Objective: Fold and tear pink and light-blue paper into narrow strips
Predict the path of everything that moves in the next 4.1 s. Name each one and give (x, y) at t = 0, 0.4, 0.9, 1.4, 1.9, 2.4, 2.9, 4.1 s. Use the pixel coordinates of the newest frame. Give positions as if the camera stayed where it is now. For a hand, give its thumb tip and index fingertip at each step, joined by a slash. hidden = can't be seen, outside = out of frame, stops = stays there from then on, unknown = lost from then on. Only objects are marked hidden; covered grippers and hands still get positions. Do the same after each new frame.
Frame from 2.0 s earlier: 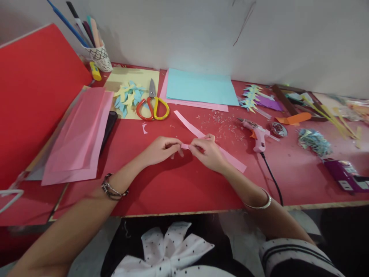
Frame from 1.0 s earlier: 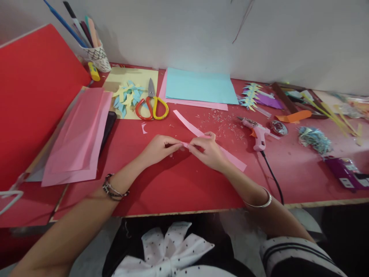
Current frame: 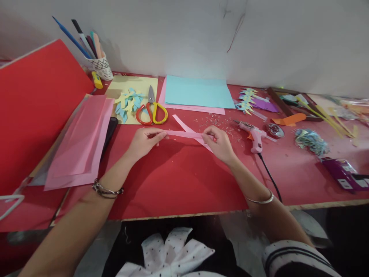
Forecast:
narrow pink paper strip: (184, 134) (184, 134) (184, 147) (183, 150) (185, 138) (186, 133) (186, 132) (189, 149)
left hand: (166, 133)/(168, 136) (165, 132)/(167, 136) (178, 145)/(179, 148) (182, 149)/(182, 154) (169, 137)/(170, 143) (165, 132)/(167, 138) (164, 131)/(166, 136) (176, 153)/(169, 164)
right hand: (202, 134)/(205, 139) (205, 134)/(209, 141) (189, 145)/(186, 139) (183, 149)/(183, 154) (200, 137)/(200, 143) (206, 132)/(206, 137) (208, 131)/(210, 138) (203, 143)/(206, 150)

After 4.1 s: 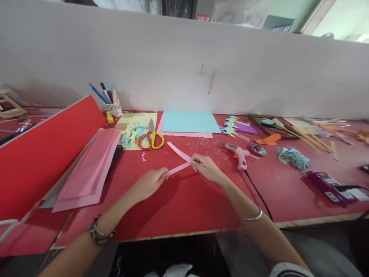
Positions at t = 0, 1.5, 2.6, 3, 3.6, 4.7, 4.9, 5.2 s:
narrow pink paper strip: (179, 168) (148, 158) stops
long pink paper strip: (188, 158) (190, 161) (176, 192) (169, 192) (162, 194) (168, 192) stops
left hand: (169, 172)/(163, 182) (181, 157)/(180, 159) (165, 194)/(161, 198) (164, 197)/(163, 201) (152, 198)/(148, 204) (143, 205)/(147, 198) (164, 224)/(165, 201) (168, 225)/(164, 198)
right hand: (191, 162)/(194, 168) (189, 167)/(186, 161) (178, 191)/(181, 193) (173, 196)/(176, 198) (167, 195)/(172, 198) (166, 194)/(170, 195) stops

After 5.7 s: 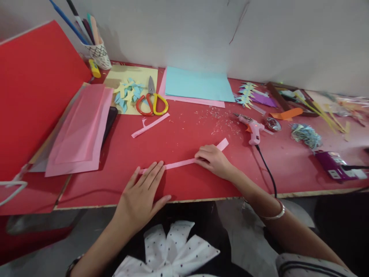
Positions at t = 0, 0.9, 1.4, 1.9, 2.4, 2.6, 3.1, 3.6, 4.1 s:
long pink paper strip: (184, 162) (183, 166) (180, 167) (177, 167) (177, 167) (176, 167) (176, 167) (173, 165) (177, 167)
left hand: (169, 191)/(166, 165) (184, 167)/(180, 169) (182, 165)/(172, 171) (177, 163)/(165, 171) (165, 163)/(152, 172) (152, 164)/(140, 172) (129, 166)/(121, 173) (197, 191)/(198, 167) (176, 196)/(177, 167)
right hand: (192, 159)/(195, 162) (203, 165)/(203, 167) (209, 162)/(212, 169) (212, 161)/(216, 168) (212, 161)/(215, 168) (211, 161)/(216, 168) (219, 160)/(221, 168) (218, 161)/(220, 167) (220, 161)/(218, 162)

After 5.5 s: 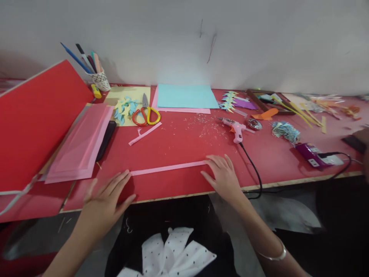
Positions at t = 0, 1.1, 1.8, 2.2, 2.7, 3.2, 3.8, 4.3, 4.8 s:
long pink paper strip: (171, 168) (169, 171) (163, 162) (167, 166) (171, 163) (176, 164) (178, 161) (164, 156) (171, 160)
left hand: (130, 192)/(132, 172) (166, 169)/(159, 179) (145, 166)/(138, 177) (157, 164)/(153, 171) (148, 161)/(146, 167) (171, 161)/(170, 160) (170, 161)/(165, 169) (153, 158)/(147, 167) (170, 161)/(165, 170)
right hand: (200, 171)/(199, 162) (174, 170)/(175, 174) (219, 148)/(219, 151) (174, 165)/(177, 170) (184, 160)/(192, 167) (187, 163)/(190, 169) (197, 160)/(199, 164) (218, 150)/(220, 154) (179, 160)/(185, 165)

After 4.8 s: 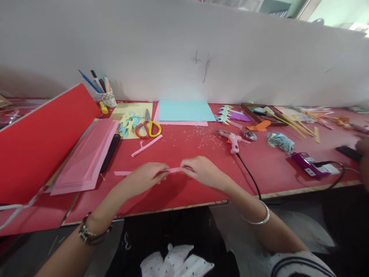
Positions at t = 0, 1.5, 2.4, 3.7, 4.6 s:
long pink paper strip: (171, 170) (165, 160) (176, 178) (162, 189) (159, 190)
left hand: (171, 172)/(166, 180) (157, 131)/(162, 137) (188, 144)/(183, 156) (177, 140)/(176, 150) (173, 137)/(170, 147)
right hand: (179, 170)/(184, 176) (176, 175)/(180, 184) (178, 131)/(176, 137) (175, 140)/(180, 148) (174, 141)/(177, 148)

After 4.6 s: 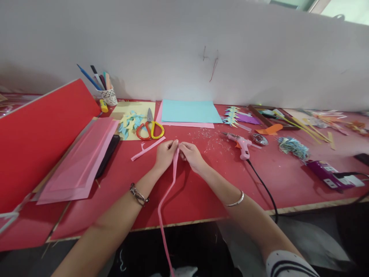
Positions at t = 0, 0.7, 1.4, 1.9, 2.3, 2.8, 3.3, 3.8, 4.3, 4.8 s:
long pink paper strip: (161, 202) (174, 200) (182, 193) (183, 192) (182, 184) (181, 170) (179, 170) (179, 162) (179, 155) (180, 154)
left hand: (178, 141)/(174, 152) (183, 142)/(182, 154) (183, 142)/(177, 154) (180, 141)/(174, 152) (183, 142)/(179, 154) (178, 138)/(172, 151) (182, 143)/(179, 153) (183, 143)/(182, 155) (177, 139)/(173, 152) (180, 142)/(175, 154)
right hand: (178, 145)/(182, 153) (182, 141)/(185, 150) (185, 139)/(187, 149) (180, 143)/(184, 152) (184, 139)/(187, 150) (183, 142)/(185, 152) (181, 141)/(184, 151) (185, 138)/(188, 150) (184, 142)/(186, 151) (181, 143)/(186, 152)

